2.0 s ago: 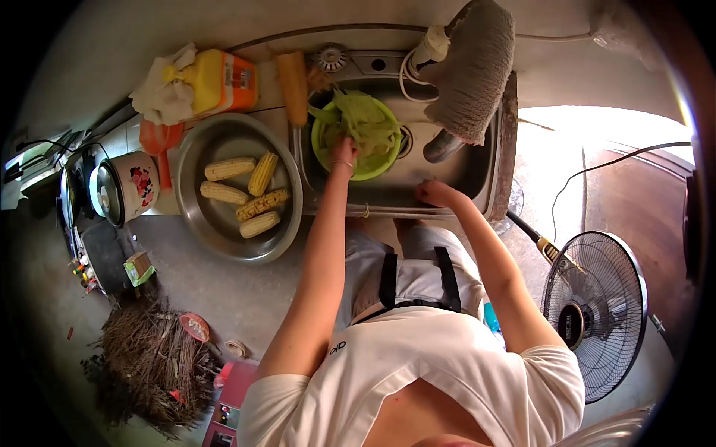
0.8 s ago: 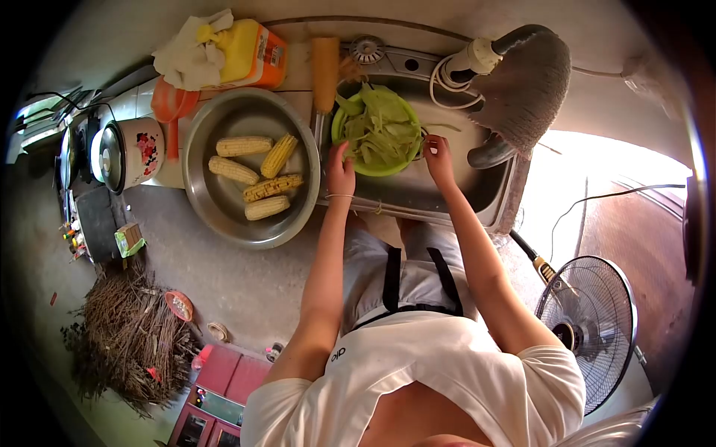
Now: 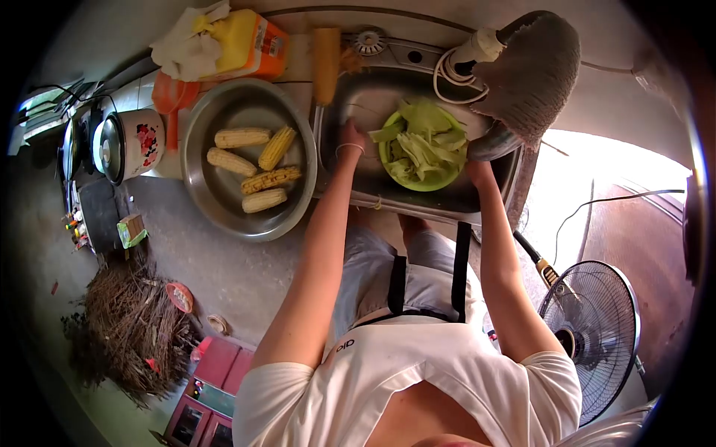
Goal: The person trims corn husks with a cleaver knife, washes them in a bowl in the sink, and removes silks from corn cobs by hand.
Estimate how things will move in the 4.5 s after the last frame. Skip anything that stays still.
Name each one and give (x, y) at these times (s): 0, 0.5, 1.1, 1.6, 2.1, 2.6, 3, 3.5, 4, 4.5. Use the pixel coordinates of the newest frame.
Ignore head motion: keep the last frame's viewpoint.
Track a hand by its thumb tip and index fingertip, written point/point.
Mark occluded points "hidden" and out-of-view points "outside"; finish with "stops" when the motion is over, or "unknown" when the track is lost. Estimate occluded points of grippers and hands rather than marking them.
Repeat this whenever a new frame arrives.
left hand: (362, 131)/(356, 120) (362, 121)/(361, 120) (372, 128)/(367, 127) (422, 150)/(422, 142) (380, 167)/(381, 152) (362, 165)/(361, 163) (370, 159)/(371, 157) (415, 149)/(410, 142) (326, 191)/(328, 184) (234, 193)/(231, 188)
right hand: (464, 147)/(460, 140) (466, 148)/(470, 137) (472, 148)/(474, 140) (501, 147)/(500, 142) (442, 149)/(441, 141) (447, 142)/(441, 128) (438, 167)/(432, 156) (384, 207)/(386, 197) (432, 186)/(432, 178) (343, 189)/(341, 181)

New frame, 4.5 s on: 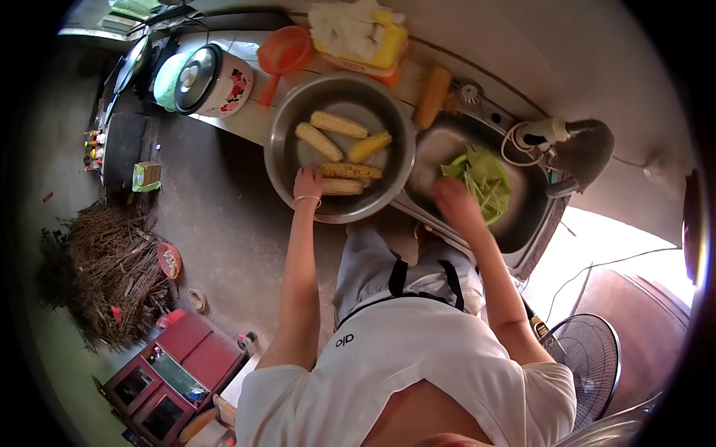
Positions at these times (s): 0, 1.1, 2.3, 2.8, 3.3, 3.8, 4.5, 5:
large pale corn cob: (319, 142) (310, 130) (311, 145) (324, 147) (316, 147) (303, 126) (282, 133) (275, 138)
left hand: (317, 170)/(312, 165) (308, 122)/(327, 122) (296, 163)/(298, 147) (282, 119)/(300, 112) (318, 153)/(335, 150) (281, 128)/(299, 120) (272, 146)/(276, 120) (268, 159)/(260, 126)
right hand: (439, 195)/(438, 189) (312, 143)/(326, 131) (370, 123)/(355, 127) (385, 120)/(374, 126) (318, 119)/(347, 105) (297, 130)/(320, 148) (288, 132)/(310, 143) (288, 137)/(296, 140)

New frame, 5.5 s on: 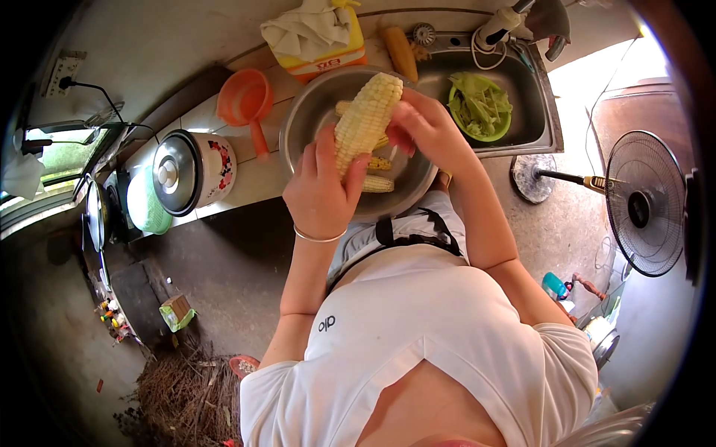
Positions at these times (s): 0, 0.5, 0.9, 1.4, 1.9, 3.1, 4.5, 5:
large pale corn cob: (366, 123) (364, 121) (365, 123) (363, 125) (363, 131) (340, 137) (355, 138) (346, 133)
left hand: (357, 153)/(331, 127) (358, 152)/(333, 126) (358, 151)/(336, 127) (353, 151)/(338, 126) (349, 150)/(342, 132) (314, 150)/(337, 140) (346, 118)/(346, 99) (337, 109)/(343, 103)
right hand: (387, 102)/(386, 122) (368, 113)/(387, 116) (370, 113)/(391, 120) (381, 106)/(394, 124) (376, 119)/(396, 129) (399, 162)/(400, 162) (362, 185)/(352, 132) (350, 188)/(355, 121)

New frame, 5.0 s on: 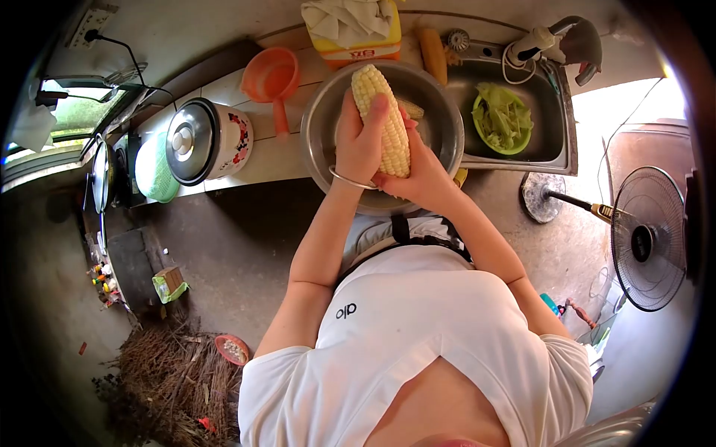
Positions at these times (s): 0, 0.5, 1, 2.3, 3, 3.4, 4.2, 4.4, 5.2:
large pale corn cob: (383, 121) (377, 124) (373, 134) (394, 116) (414, 118) (408, 123) (439, 127) (451, 130) (431, 131)
left hand: (381, 95)/(384, 91) (395, 102)/(377, 79) (359, 92)/(365, 70) (328, 56)/(323, 34) (380, 88)/(384, 105) (378, 87)/(375, 102) (348, 91)/(357, 106) (370, 107)/(368, 116) (411, 95)/(402, 110)
right hand: (379, 176)/(391, 111) (375, 179)/(395, 119) (377, 188)/(379, 140) (393, 173)/(403, 125) (416, 176)/(415, 126) (416, 178)/(419, 132) (460, 178)/(418, 149) (481, 175)/(428, 150) (458, 170)/(411, 153)

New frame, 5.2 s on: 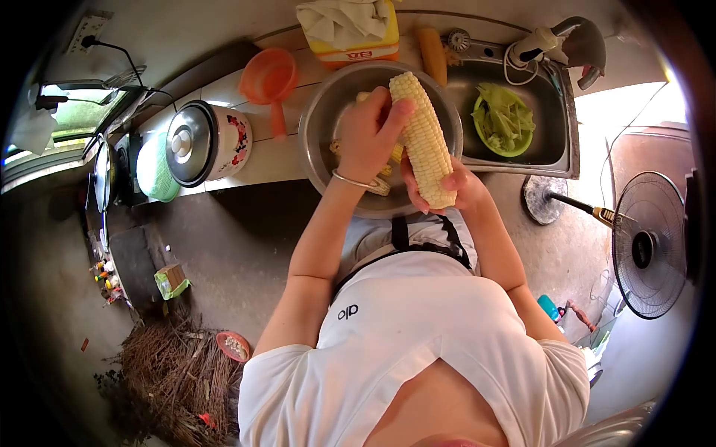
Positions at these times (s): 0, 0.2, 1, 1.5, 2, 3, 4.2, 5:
large pale corn cob: (423, 140) (425, 136) (425, 134) (414, 134) (412, 141) (407, 137) (388, 142) (360, 140)
left hand: (403, 102)/(394, 117) (393, 106)/(386, 126) (389, 110)/(388, 120) (376, 109)/(379, 121) (375, 117)/(371, 120) (380, 134)/(386, 145) (375, 108)/(392, 97) (319, 104)/(366, 92)
right hand: (449, 181)/(403, 162) (452, 164)/(402, 153) (458, 158)/(406, 147) (446, 144)/(400, 151) (434, 167)/(398, 157) (415, 171)/(395, 143) (420, 139)/(389, 147) (414, 140)/(414, 148)

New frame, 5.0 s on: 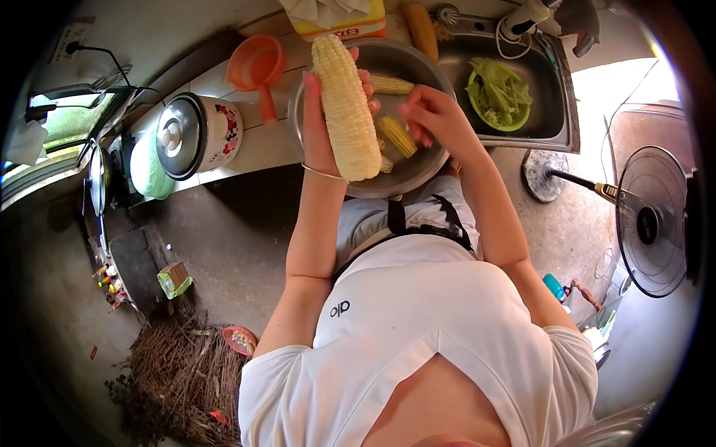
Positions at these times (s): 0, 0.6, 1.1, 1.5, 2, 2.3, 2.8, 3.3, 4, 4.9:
large pale corn cob: (346, 108) (335, 108) (339, 110) (343, 110) (353, 112) (358, 114) (359, 108) (354, 107) (362, 117) (379, 122)
left hand: (300, 75)/(348, 59) (312, 79)/(342, 62) (312, 79)/(346, 62) (316, 81)/(342, 65) (330, 82)/(360, 56) (333, 82)/(374, 58) (336, 76)/(372, 52) (328, 76)/(352, 52) (340, 82)/(370, 62) (364, 98)/(385, 86)
right hand: (404, 107)/(405, 117) (389, 108)/(397, 110) (368, 143)/(379, 147) (357, 136)/(384, 134) (358, 108)/(383, 109) (384, 93)/(398, 117) (371, 100)/(387, 102) (385, 96)/(394, 95) (410, 81)/(420, 82) (389, 97)/(408, 109)

